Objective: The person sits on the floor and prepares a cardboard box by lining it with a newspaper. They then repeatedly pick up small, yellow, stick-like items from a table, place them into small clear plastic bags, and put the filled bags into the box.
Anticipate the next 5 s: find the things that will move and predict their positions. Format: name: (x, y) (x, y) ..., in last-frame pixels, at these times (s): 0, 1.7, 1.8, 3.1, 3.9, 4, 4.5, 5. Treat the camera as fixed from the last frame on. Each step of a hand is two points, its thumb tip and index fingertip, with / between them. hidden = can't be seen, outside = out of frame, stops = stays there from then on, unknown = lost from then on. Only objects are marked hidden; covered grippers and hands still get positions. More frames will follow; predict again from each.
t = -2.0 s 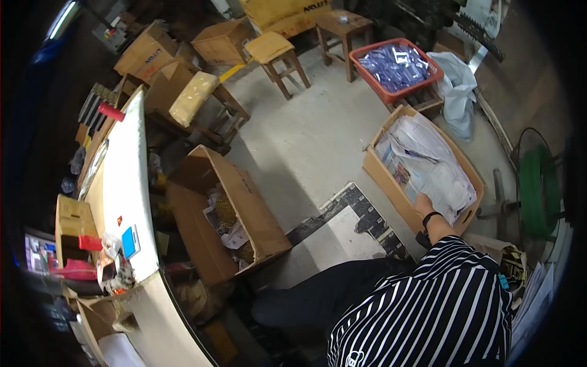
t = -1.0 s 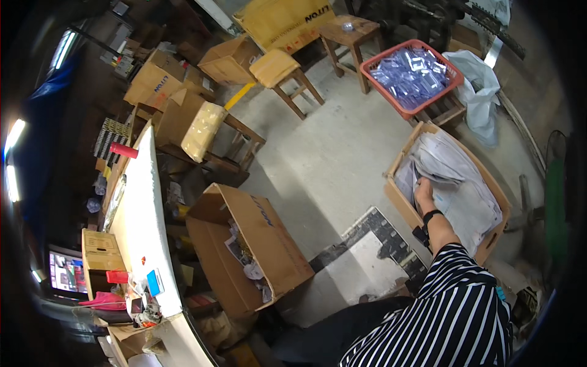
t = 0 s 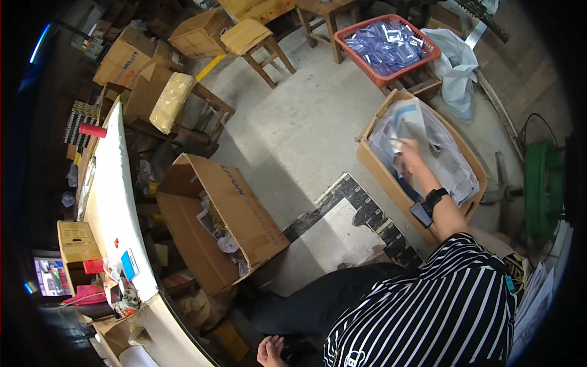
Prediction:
newspaper sheet with colour photo: (404, 138) outside outside outside outside stops
left hand: (269, 343)/(271, 337) (200, 366)/outside outside outside outside outside outside outside
right hand: (393, 142)/(392, 147) outside outside (205, 364)/outside (193, 321)/(190, 330) (194, 326)/(191, 333) (182, 323)/(183, 319) (182, 339)/(185, 332)

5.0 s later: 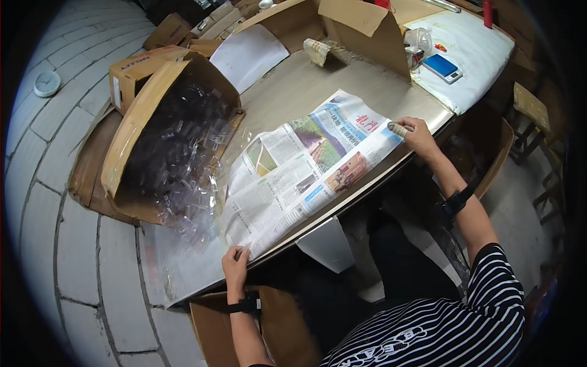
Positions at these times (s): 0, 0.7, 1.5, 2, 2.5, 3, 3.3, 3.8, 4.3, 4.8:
left hand: (247, 252)/(245, 254) (271, 248)/(272, 227) (312, 204)/(303, 192) (301, 237)/(304, 226) (263, 241)/(262, 245) (263, 242)/(259, 246) (260, 244)/(260, 247) (264, 250)/(258, 234) (338, 225)/(331, 199) (338, 227)/(325, 199)
right hand: (390, 129)/(396, 133) (394, 131)/(398, 129) (389, 125)/(391, 121) (414, 141)/(406, 137) (406, 137)/(407, 134) (400, 124)/(400, 124) (402, 126)/(403, 125) (416, 142)/(419, 139) (408, 132)/(408, 127) (346, 210)/(344, 185)

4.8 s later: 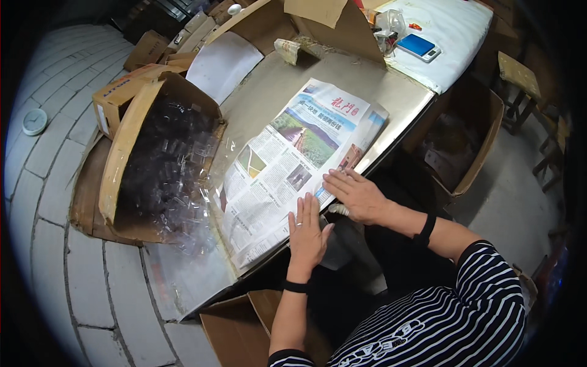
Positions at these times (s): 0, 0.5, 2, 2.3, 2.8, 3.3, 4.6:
newspaper sheet with colour photo: (298, 165) (297, 173) (209, 361) (267, 353) (284, 347) (308, 335) (310, 335)
left hand: (329, 225)/(312, 199) (279, 267)/(252, 253) outside outside (345, 365)/(343, 363) outside/(357, 366) (296, 365)/(291, 365)
right hand: (333, 207)/(328, 182) (391, 138)/(384, 121) (227, 306)/(210, 310) (246, 312)/(237, 317) (266, 311)/(260, 317) (243, 301)/(227, 302) (291, 275)/(273, 274)

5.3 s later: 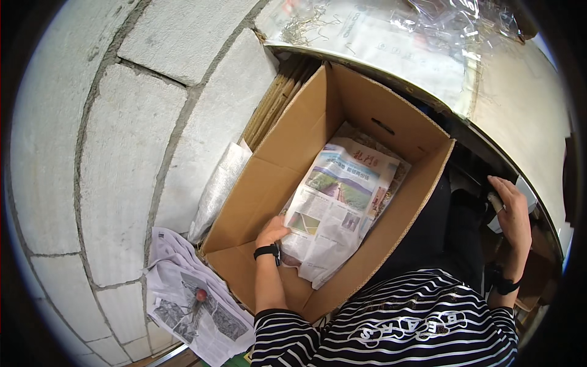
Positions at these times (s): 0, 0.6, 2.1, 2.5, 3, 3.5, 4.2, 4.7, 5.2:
newspaper sheet with colour photo: (335, 206) (333, 210) (323, 205) (315, 199) (333, 202) (331, 200) (333, 196) (337, 172) (337, 172)
left hand: (288, 228)/(289, 220) (302, 230)/(302, 218) (270, 238)/(263, 236) unknown
right hand: (494, 199)/(492, 177) (318, 200)/(314, 200) (340, 142)/(340, 141) (347, 157)/(346, 155) (481, 147)/(471, 122) (494, 199)/(491, 175) (487, 205)/(485, 184) (479, 216)/(482, 201) unknown

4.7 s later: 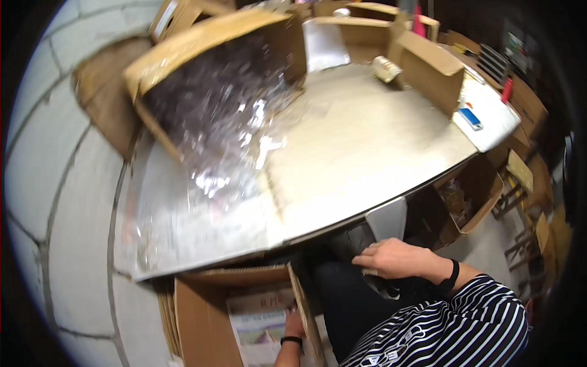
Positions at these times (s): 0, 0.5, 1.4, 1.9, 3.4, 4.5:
folded paper scoop: (387, 70) (387, 70) (384, 61) (408, 99) stops
bunch of gold pins: hidden hidden (347, 106) (341, 112) (363, 101) (380, 103)
left hand: (309, 316)/(305, 303) (319, 230)/(309, 217) (312, 230)/(303, 226) (308, 248)/(301, 247) (276, 331)/(279, 340) (295, 151)/(294, 152)
right hand: (367, 273)/(359, 261) (408, 113)/(402, 103) (398, 71)/(390, 59) (335, 109)/(341, 104) (373, 106)/(368, 106) (376, 105)/(374, 107)

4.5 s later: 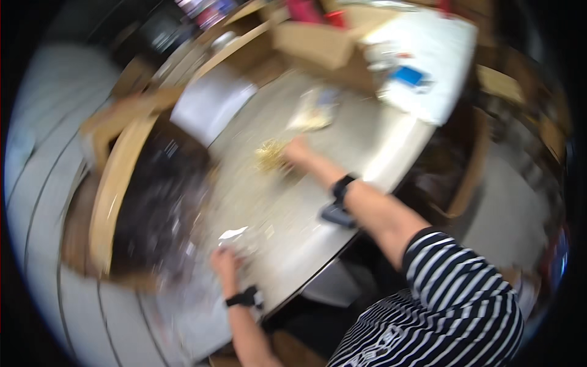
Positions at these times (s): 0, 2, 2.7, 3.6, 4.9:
bunch of gold pins: (271, 155) (253, 149) (260, 133) (274, 188) (282, 248)
small clear plastic case: (235, 250) (263, 282) (267, 280) (335, 329) (359, 303)
left hand: (227, 251)/(227, 251) (262, 278)/(251, 268) (258, 282)/(253, 273) (327, 333)/(325, 329) (337, 299)/(347, 289)
right hand: (272, 153)/(274, 155) (268, 114)/(266, 117) (266, 122)/(266, 122) (281, 173)/(284, 173) (296, 242)/(295, 239)

